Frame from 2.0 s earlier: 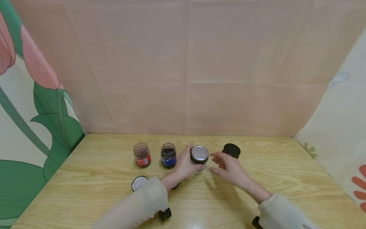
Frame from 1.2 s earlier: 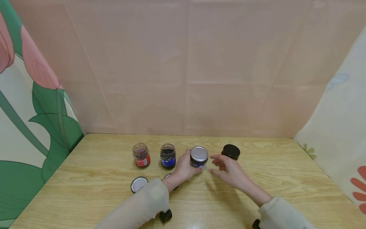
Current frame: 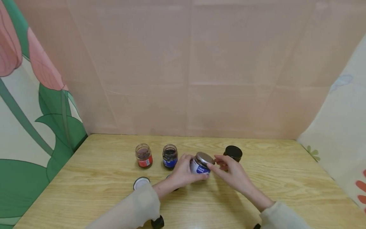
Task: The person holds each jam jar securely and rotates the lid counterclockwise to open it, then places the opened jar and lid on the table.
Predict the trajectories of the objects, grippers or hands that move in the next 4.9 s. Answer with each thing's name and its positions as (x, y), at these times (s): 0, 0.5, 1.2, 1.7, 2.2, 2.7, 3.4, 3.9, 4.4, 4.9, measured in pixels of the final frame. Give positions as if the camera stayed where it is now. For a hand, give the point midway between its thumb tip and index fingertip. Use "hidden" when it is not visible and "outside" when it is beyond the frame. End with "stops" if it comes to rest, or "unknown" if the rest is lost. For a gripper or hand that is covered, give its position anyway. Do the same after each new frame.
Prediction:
wide jam jar with blue and white label: (201, 165) (200, 168) (200, 170) (200, 172) (199, 174) (200, 171) (199, 171) (198, 174) (196, 171) (194, 166)
silver jar lid: (205, 158) (205, 159) (205, 161) (205, 163) (206, 166) (207, 162) (205, 162) (207, 160) (210, 158) (215, 160)
left hand: (209, 167) (211, 170) (210, 172) (209, 173) (207, 174) (210, 172) (208, 174) (207, 175) (205, 172) (202, 167)
right hand: (218, 160) (215, 160) (212, 163) (213, 164) (212, 166) (211, 163) (209, 163) (212, 160) (216, 160) (221, 160)

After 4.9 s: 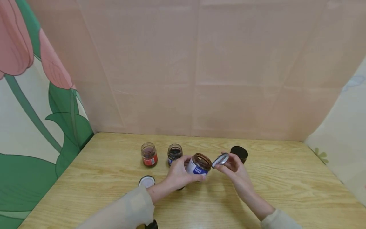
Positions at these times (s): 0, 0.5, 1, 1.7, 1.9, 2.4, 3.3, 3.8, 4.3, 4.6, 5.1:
wide jam jar with blue and white label: (198, 166) (199, 163) (202, 163) (202, 163) (202, 162) (202, 160) stops
silver jar lid: (220, 160) (222, 161) (224, 164) (224, 169) (222, 171) (218, 177) (209, 181) (208, 181) (209, 181) (212, 184) (212, 184)
left hand: (206, 167) (207, 163) (210, 164) (211, 164) (211, 164) (210, 162) (209, 159) (209, 159) (209, 159) (210, 153) (216, 148)
right hand: (226, 160) (228, 160) (230, 163) (230, 169) (228, 171) (224, 177) (216, 184) (215, 185) (215, 185) (219, 181) (231, 171)

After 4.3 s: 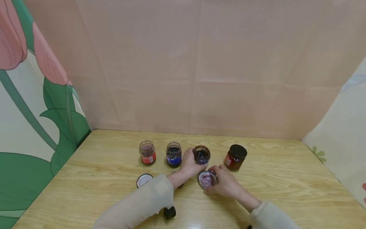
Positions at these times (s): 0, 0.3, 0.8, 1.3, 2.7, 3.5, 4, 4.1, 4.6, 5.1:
left hand: (208, 157) (209, 151) (215, 147) (224, 147) (244, 157) (243, 162) (242, 166) stops
right hand: (214, 184) (218, 180) (230, 169) (243, 162) (260, 157) (259, 159) (259, 158) (259, 158) (256, 155) (253, 154)

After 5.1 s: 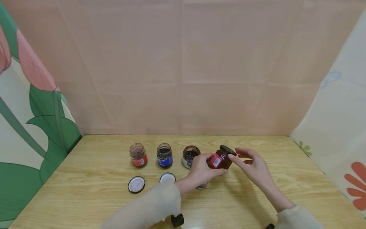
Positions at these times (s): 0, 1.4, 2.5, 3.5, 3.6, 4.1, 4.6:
amber jam jar with red label: (220, 160) (211, 163) (212, 162) (211, 161) (211, 162) (212, 162) (215, 159)
black jar lid with white underside: (228, 151) (221, 155) (221, 152) (220, 153) (220, 153) (223, 150) (231, 150)
left hand: (229, 163) (219, 166) (220, 166) (219, 165) (219, 166) (220, 165) (222, 163)
right hand: (240, 152) (227, 155) (226, 153) (223, 151) (223, 151) (226, 148) (237, 146)

